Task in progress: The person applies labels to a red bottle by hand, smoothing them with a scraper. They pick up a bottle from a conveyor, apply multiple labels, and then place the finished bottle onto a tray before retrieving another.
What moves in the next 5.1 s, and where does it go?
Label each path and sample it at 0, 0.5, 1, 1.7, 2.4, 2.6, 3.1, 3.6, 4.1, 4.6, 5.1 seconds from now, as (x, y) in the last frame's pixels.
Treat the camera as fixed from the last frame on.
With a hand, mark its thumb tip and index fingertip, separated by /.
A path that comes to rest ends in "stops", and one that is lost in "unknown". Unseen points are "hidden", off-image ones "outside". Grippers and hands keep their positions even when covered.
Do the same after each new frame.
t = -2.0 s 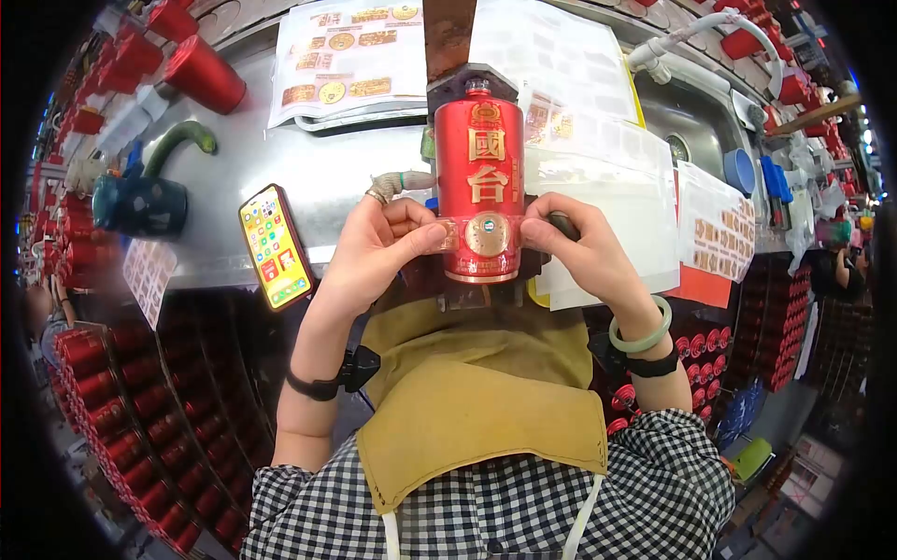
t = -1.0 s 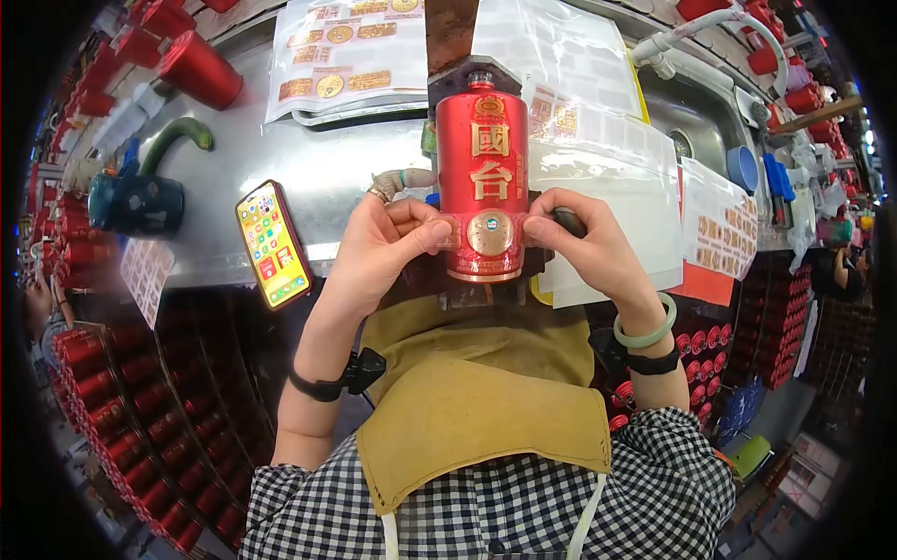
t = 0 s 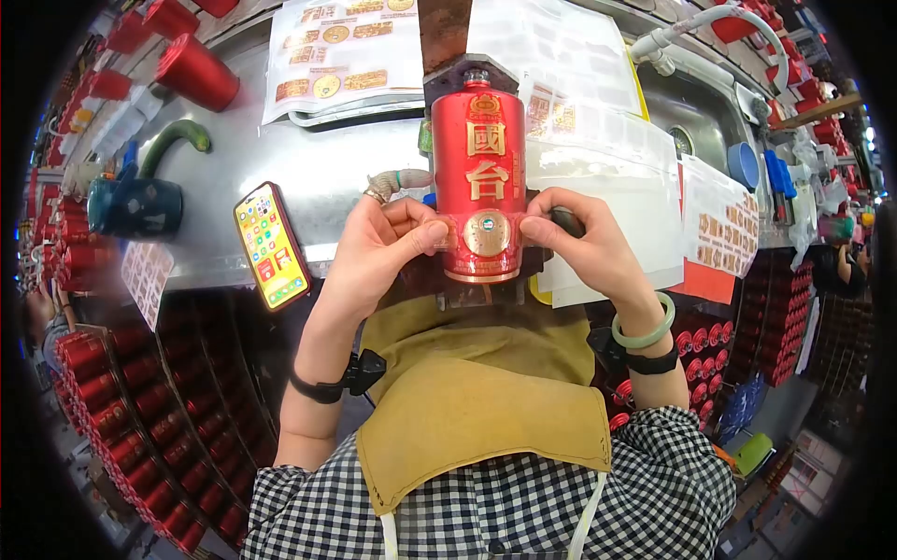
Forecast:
dark green scraper: (566, 221) (566, 220) (589, 189) (529, 254) (537, 226) (557, 225) (560, 224) (560, 224) (559, 222) stops
left hand: (437, 225)/(423, 189) (441, 225)/(416, 202) (441, 225)/(424, 198) (441, 228)/(423, 183) (444, 228)/(427, 208) (438, 226)/(426, 203) (444, 227)/(430, 199) (445, 232)/(430, 194) (450, 231)/(435, 193) stops
right hand: (524, 227)/(527, 231) (522, 226)/(527, 231) (595, 183)/(588, 157) (486, 273)/(533, 169) (485, 234)/(510, 170) (511, 220)/(516, 173) (509, 227)/(517, 179) (513, 228)/(516, 186) (509, 229)/(514, 186) (511, 228)/(517, 185) (496, 236)/(510, 188)

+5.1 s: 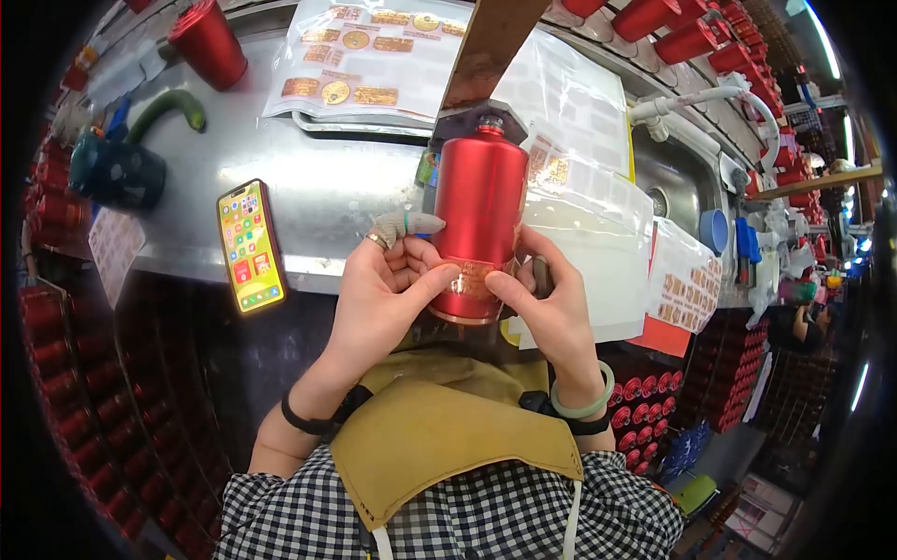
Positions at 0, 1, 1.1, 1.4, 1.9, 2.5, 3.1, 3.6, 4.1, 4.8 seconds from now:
dark green scraper: (540, 276) (541, 275) (542, 276) (541, 276) (540, 277) (559, 284) (550, 289) stops
left hand: (451, 270)/(435, 224) (442, 258)/(431, 207) (443, 259)/(431, 206) (444, 258)/(431, 199) (476, 329)/(458, 256) (479, 309)/(444, 227) (485, 315)/(449, 220) (464, 296)/(432, 199) (458, 274)/(435, 192) (467, 274)/(439, 193)
right hand: (488, 281)/(504, 235) (486, 281)/(505, 237) (487, 280)/(506, 239) (487, 281)/(504, 239) (488, 278)/(507, 233) (516, 284)/(518, 253) (506, 287)/(520, 278) (517, 278)/(517, 258) stops

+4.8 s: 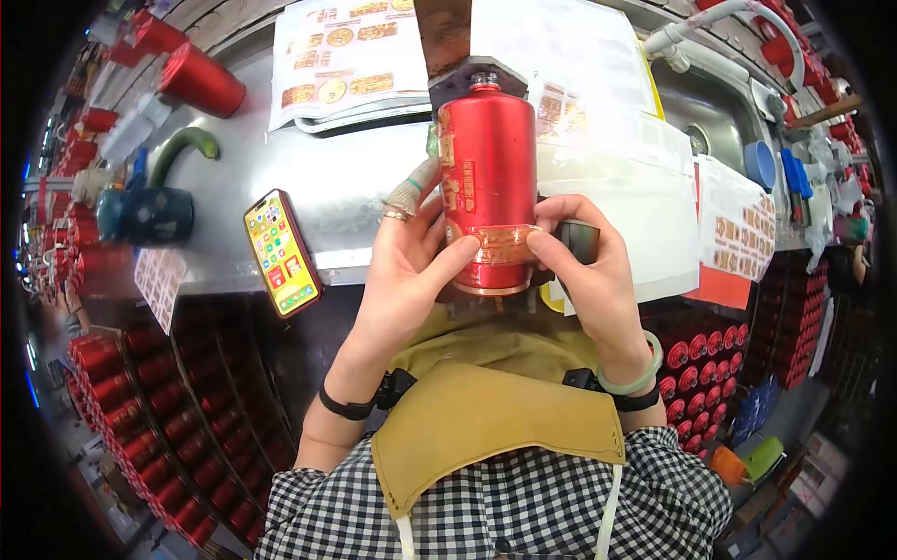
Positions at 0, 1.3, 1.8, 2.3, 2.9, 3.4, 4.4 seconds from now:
dark green scraper: (577, 241) (561, 233) (568, 233) (572, 224) (593, 235) (589, 233) hidden
left hand: (478, 242)/(439, 163) (477, 235)/(444, 162) (454, 218)/(440, 168) (478, 230)/(447, 162) (503, 302)/(490, 241) (490, 290)/(476, 247) (497, 281)/(442, 198)
right hand: (532, 237)/(534, 216) (511, 246)/(523, 189) (521, 240)/(525, 190) (573, 219)/(574, 181) (601, 223)/(599, 197) (594, 224)/(592, 194) (521, 292)/(506, 283)

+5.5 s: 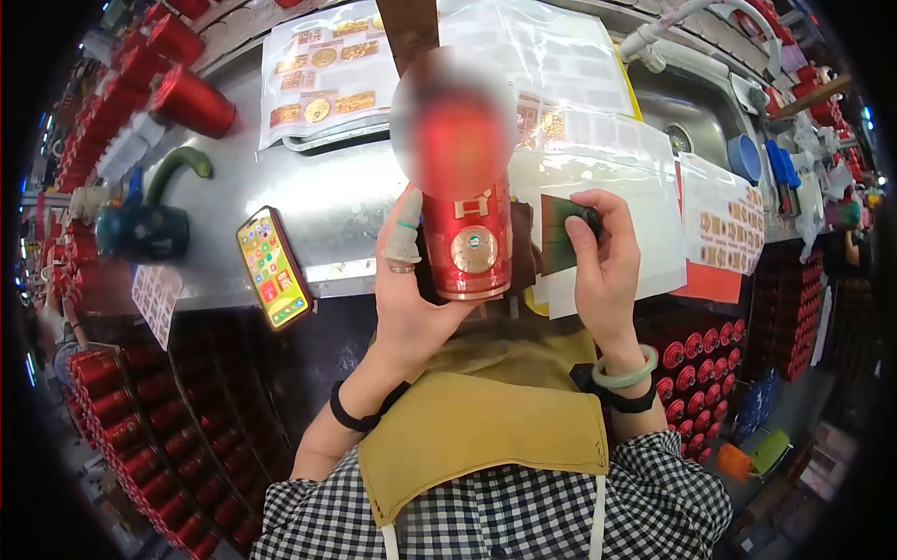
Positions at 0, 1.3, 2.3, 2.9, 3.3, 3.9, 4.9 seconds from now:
dark green scraper: (565, 231) (539, 257) (555, 238) (541, 249) (540, 245) (535, 244) (555, 248)
left hand: (490, 286)/(422, 194) (473, 255)/(422, 171) (433, 260)/(407, 195) (442, 266)/(412, 198) (440, 273)/(405, 203) (437, 271)/(407, 206) (494, 304)/(424, 228)
right hand: (575, 222)/(576, 200) (490, 270)/(504, 203) (565, 241)/(567, 191) (486, 261)/(507, 199) (488, 256)/(509, 196) (486, 260)/(505, 202) (550, 231)/(543, 196)

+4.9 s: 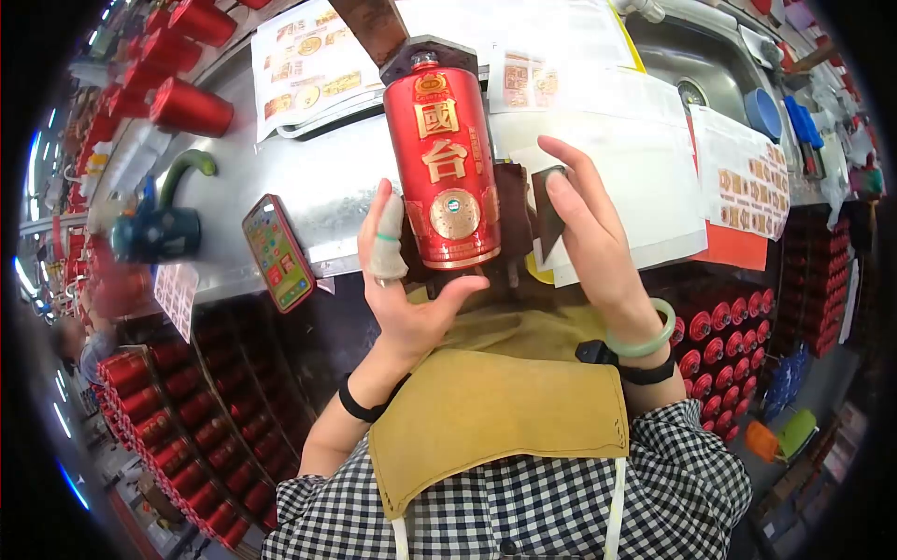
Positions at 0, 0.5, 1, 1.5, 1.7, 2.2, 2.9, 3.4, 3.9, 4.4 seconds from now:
gold label strip with round medallion: (454, 214) (455, 213) (460, 214) (436, 217) (434, 218) (444, 215) (445, 215) (446, 214) (444, 215) (468, 212)
dark green scraper: (548, 209) (536, 234) (558, 184) (456, 164) (429, 277) (442, 247) (455, 242) (549, 139) (497, 120) (445, 161)
left hand: (483, 272)/(398, 196) (423, 236)/(383, 177) (496, 273)/(498, 211) (461, 254)/(388, 169) (465, 260)/(389, 169) (463, 266)/(387, 170) (464, 249)/(400, 152) (463, 238)/(473, 221) (464, 248)/(395, 175) (480, 250)/(392, 171)
right hand: (538, 190)/(532, 154) (543, 226)/(546, 199) (570, 179)/(569, 138) (505, 180)/(484, 159) (478, 266)/(447, 263) (477, 272)/(447, 273) (485, 240)/(460, 235) (551, 148)/(552, 124) (513, 138)/(494, 124) (474, 164)/(456, 145)

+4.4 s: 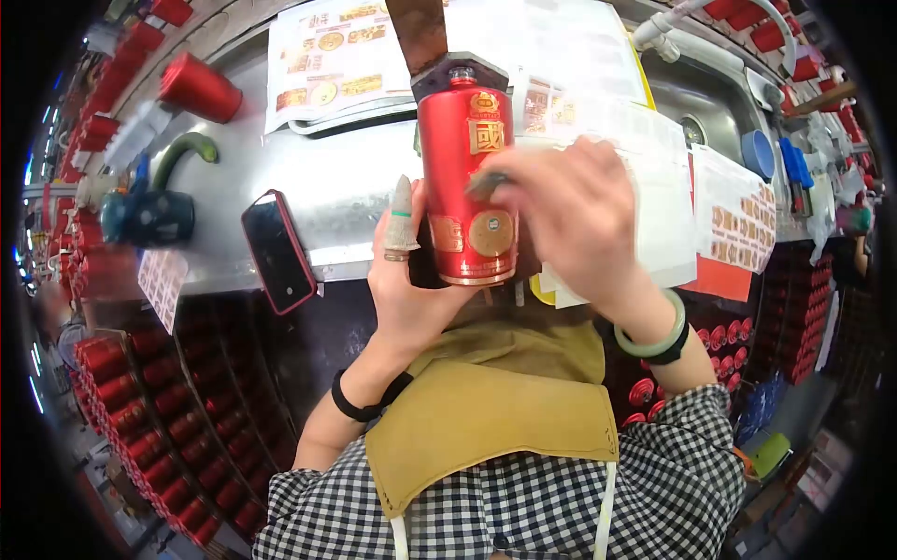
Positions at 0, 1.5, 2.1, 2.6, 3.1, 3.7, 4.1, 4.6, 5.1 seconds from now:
dark green scraper: (485, 183) (560, 187) (550, 193) (446, 180) (476, 171) (512, 161) (514, 263) (587, 262) (570, 261)
left hand: (495, 270)/(419, 184) (479, 273)/(423, 184) (462, 222)/(419, 150) (337, 281)/(396, 175) (479, 268)/(401, 188) (475, 268)/(414, 186) (473, 273)/(422, 186) (459, 266)/(463, 263) (455, 262)/(471, 263)
right hand: (510, 189)/(500, 170) (566, 187)/(567, 156) (550, 199)/(550, 167) (471, 189)/(455, 157) (475, 299)/(450, 301) (543, 176)/(532, 157) (514, 316)/(498, 295) (600, 256)/(604, 236) (522, 265)/(554, 231)

